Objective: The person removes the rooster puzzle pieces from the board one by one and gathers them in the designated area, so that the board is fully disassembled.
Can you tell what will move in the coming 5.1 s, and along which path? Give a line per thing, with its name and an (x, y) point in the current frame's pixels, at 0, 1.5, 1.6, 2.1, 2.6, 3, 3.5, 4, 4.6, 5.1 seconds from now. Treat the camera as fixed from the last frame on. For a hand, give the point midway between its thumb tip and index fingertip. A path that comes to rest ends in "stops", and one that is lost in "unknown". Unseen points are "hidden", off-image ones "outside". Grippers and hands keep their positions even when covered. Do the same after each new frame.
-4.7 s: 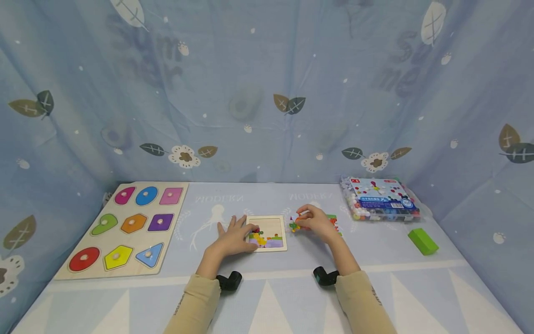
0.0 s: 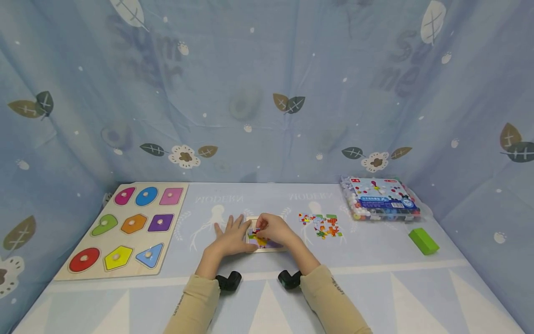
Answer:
purple, yellow and green puzzle piece: (255, 233) (287, 217) (291, 217) (304, 222) (308, 230) stops
right hand: (255, 233) (288, 214) (291, 214) (305, 215) (309, 226) (308, 228) (300, 216) (285, 219) (276, 231) (275, 243)

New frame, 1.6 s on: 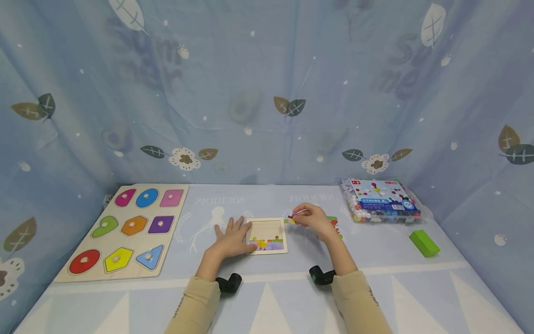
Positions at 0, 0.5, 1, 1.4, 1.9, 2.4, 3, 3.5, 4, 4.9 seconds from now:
purple, yellow and green puzzle piece: (291, 219) (304, 223) (309, 232) stops
lavender and green corner puzzle piece: (276, 244) (276, 244) (276, 244) (276, 244) (276, 244) (276, 244) (276, 244) (277, 245) (277, 245) (284, 235)
right hand: (291, 215) (305, 217) (309, 228) (308, 229) (301, 218) (286, 221) (277, 233) (275, 244) (274, 246) (283, 231)

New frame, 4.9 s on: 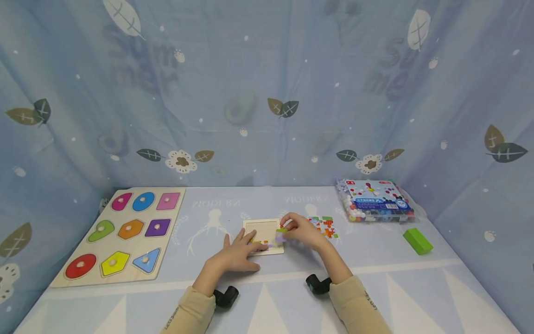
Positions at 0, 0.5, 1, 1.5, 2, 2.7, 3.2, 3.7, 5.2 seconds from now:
lavender and green corner puzzle piece: (280, 236) (304, 229) (326, 229) (336, 244) stops
left hand: (261, 258) (261, 257) (260, 257) (260, 257) (260, 257) (260, 256) (258, 253) (249, 251) (247, 251)
right hand: (280, 231) (303, 227) (326, 227) (333, 239) (335, 240) (322, 226) (303, 226) (284, 228) (263, 248)

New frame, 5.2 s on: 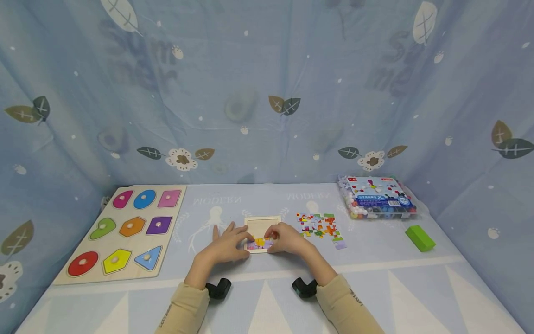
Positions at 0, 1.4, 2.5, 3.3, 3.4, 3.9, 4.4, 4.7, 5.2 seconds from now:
yellow and lavender edge puzzle piece: (262, 243) (305, 225) (322, 241) stops
right hand: (264, 246) (306, 224) (324, 238) (316, 230) (310, 227) (275, 226) (256, 229) (252, 239) (250, 243)

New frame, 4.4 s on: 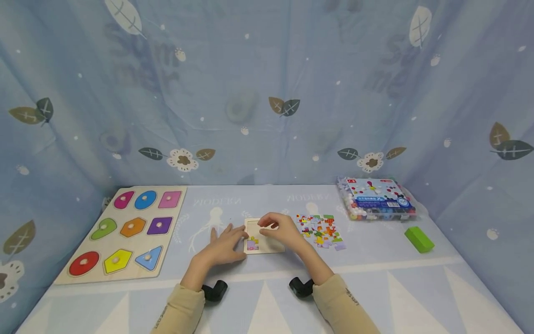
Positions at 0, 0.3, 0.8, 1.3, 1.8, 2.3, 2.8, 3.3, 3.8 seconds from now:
pink and yellow corner puzzle piece: (253, 245) (253, 245) (252, 244) (252, 244) (253, 242) (264, 229) (276, 225) (301, 228) hidden
right hand: (257, 229) (253, 239) (250, 243) (250, 245) (252, 236) (262, 225) (275, 222) (300, 223) unknown

